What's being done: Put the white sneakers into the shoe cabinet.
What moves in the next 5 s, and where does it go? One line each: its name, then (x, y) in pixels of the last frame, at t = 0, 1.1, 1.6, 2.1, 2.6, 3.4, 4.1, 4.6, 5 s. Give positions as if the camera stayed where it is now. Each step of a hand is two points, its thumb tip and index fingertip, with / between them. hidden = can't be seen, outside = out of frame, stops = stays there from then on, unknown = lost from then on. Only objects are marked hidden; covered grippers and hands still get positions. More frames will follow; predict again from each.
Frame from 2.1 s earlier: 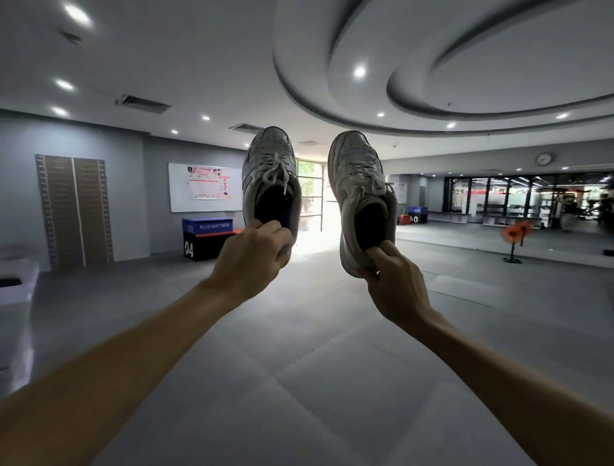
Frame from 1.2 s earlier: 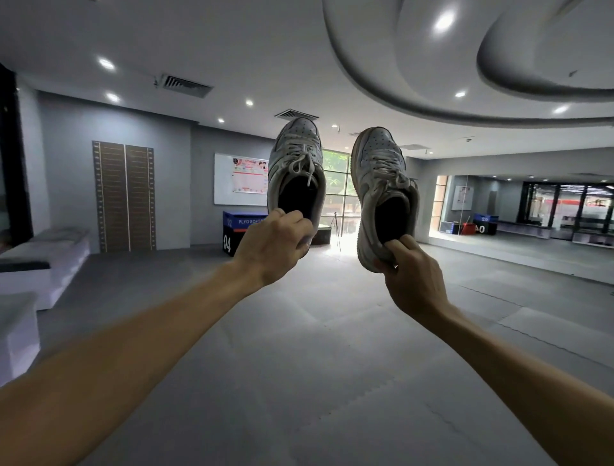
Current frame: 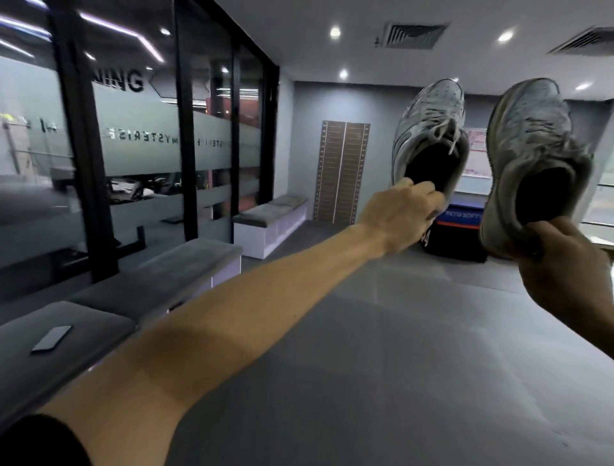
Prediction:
white perforated leather sneaker: (431, 146) (312, 150) (250, 147) (200, 181) (174, 254) (171, 342) (159, 359) (130, 365) (103, 374)
white perforated leather sneaker: (535, 165) (335, 155) (268, 153) (218, 183) (188, 248) (191, 327) (176, 345) (146, 353) (118, 363)
left hand: (434, 212)/(430, 209) (313, 183)/(311, 181) (260, 179)/(258, 179) (214, 208)/(213, 208) (188, 273)/(186, 273) (184, 354)/(182, 356) (173, 368)/(171, 369) (143, 374)/(143, 375) (117, 381)/(114, 381)
right hand: (519, 251)/(524, 241) (339, 187)/(340, 186) (276, 186)/(278, 184) (229, 210)/(231, 210) (200, 268)/(202, 268) (201, 344)/(204, 342) (187, 359)/(190, 357) (158, 364)/(159, 363) (129, 373)/(127, 372)

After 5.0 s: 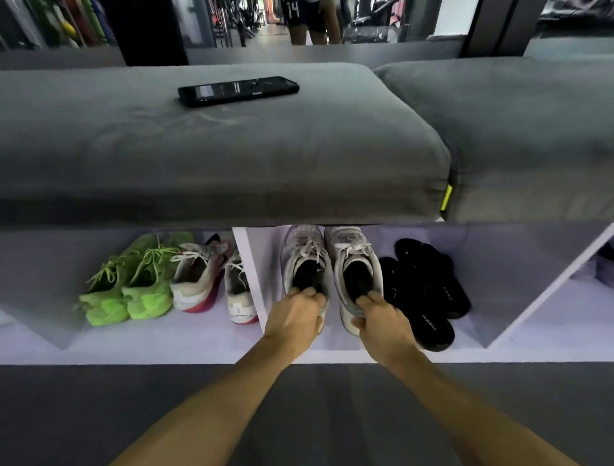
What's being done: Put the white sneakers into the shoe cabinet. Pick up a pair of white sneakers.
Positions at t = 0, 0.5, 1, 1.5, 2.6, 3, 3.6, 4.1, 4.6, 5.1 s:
white perforated leather sneaker: (355, 271) (344, 268) (342, 270) (350, 275) (350, 275) (350, 275) (350, 275) (350, 275) hidden hidden
left hand: (319, 312)/(318, 303) (314, 297)/(317, 288) (316, 306)/(312, 283) (329, 322)/(323, 301) unknown
right hand: (357, 316)/(357, 306) (342, 300)/(342, 287) (336, 303)/(345, 286) (339, 322)/(348, 289) unknown

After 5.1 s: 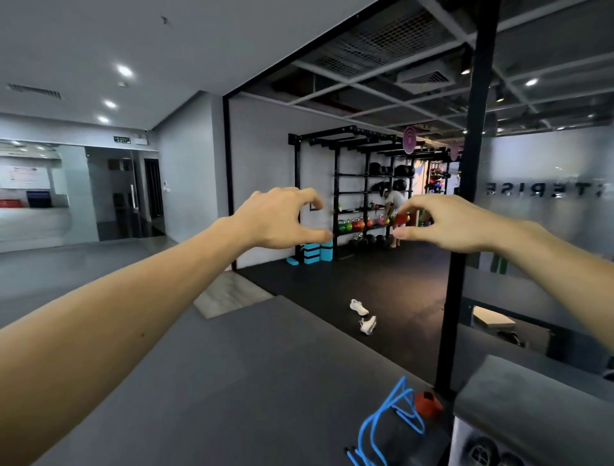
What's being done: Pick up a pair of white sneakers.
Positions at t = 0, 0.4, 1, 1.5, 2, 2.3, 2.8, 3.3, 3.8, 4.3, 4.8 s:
left hand: (332, 228)/(321, 202) (295, 212)/(291, 200) (312, 196)/(310, 188) (320, 191)/(320, 184) (328, 194)/(328, 190) (338, 197)/(339, 192) (347, 197)/(348, 193) (359, 206)/(362, 203) (369, 232)/(372, 230) (365, 273)/(369, 271) (355, 302)/(359, 300)
right hand: (389, 229)/(391, 211) (328, 213)/(332, 203) (329, 195)/(333, 190) (335, 189)/(338, 185) (342, 195)/(345, 192) (351, 196)/(354, 193) (359, 196)/(362, 193) (370, 206)/(374, 203) (379, 233)/(383, 232) (375, 275)/(379, 275) (363, 309)/(368, 309)

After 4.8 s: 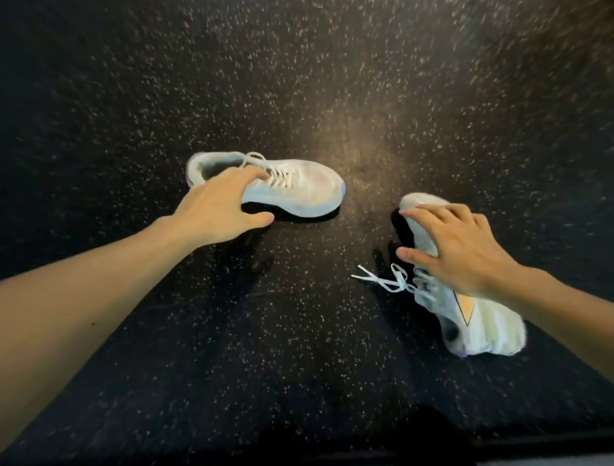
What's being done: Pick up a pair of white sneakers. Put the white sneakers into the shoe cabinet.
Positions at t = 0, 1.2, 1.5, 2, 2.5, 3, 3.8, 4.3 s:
white running sneaker with lilac heel: (273, 183) (306, 228) (305, 229) (286, 163) hidden hidden hidden hidden
white running sneaker with lilac heel: (459, 293) (481, 260) (478, 261) (497, 187) hidden hidden hidden hidden
left hand: (273, 216)/(266, 176) (322, 266)/(309, 244) (317, 274)/(312, 255) (308, 214)/(304, 194) unknown
right hand: (396, 251)/(401, 208) (509, 285)/(505, 246) (504, 292)/(506, 300) (550, 218)/(546, 226) unknown

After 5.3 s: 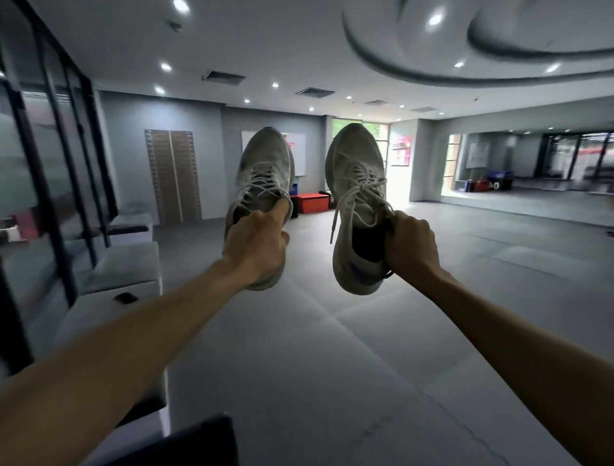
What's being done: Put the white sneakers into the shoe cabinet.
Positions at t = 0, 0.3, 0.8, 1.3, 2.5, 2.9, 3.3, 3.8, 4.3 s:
white running sneaker with lilac heel: (261, 194) (322, 177) (324, 176) (308, 170) (293, 166) (282, 165) (255, 167) (233, 169) (227, 170)
white running sneaker with lilac heel: (359, 207) (393, 184) (369, 183) (345, 174) (316, 169) (303, 167) (269, 169) (239, 171) (228, 171)
left hand: (281, 226)/(283, 208) (334, 199)/(337, 190) (330, 190)/(332, 184) (314, 180)/(315, 176) (296, 172)/(297, 169) (285, 171)/(285, 168) (257, 173)/(257, 171) (235, 174)/(235, 173) (229, 175)/(228, 173)
right hand: (396, 223)/(393, 227) (424, 193)/(420, 197) (388, 187)/(387, 189) (358, 178)/(357, 180) (323, 171)/(323, 172) (309, 169)/(308, 170) (275, 172)/(275, 173) (245, 174)/(245, 175) (231, 173)/(232, 174)

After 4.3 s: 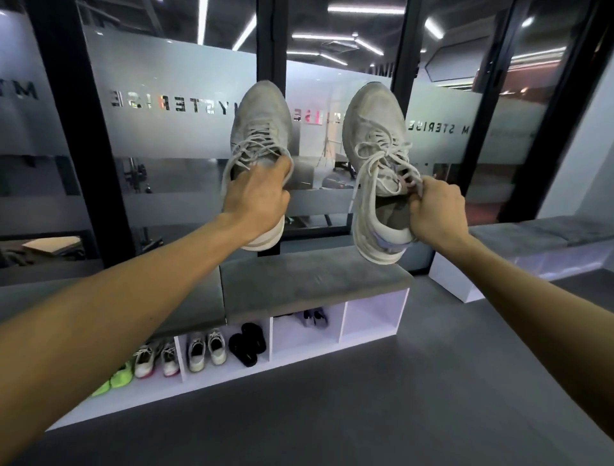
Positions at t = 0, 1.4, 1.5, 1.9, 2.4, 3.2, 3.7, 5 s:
white running sneaker with lilac heel: (260, 152) (324, 178) (322, 193) (312, 255) (308, 305) (303, 344) (299, 341) (287, 324)
white running sneaker with lilac heel: (381, 172) (352, 185) (348, 198) (337, 251) (334, 298) (327, 342) (321, 341) (299, 328)
left hand: (279, 187)/(283, 176) (331, 196)/(332, 190) (328, 207)/(329, 201) (318, 267)/(319, 261) (314, 317)/(315, 311) (311, 354)/(311, 349) (306, 349)/(306, 344) (295, 330)/(295, 325)
right hand: (420, 193)/(418, 198) (367, 196)/(365, 197) (362, 206)/(361, 207) (350, 259)/(349, 260) (345, 305)/(345, 307) (340, 345)/(339, 347) (333, 344)/(332, 346) (307, 328)/(306, 327)

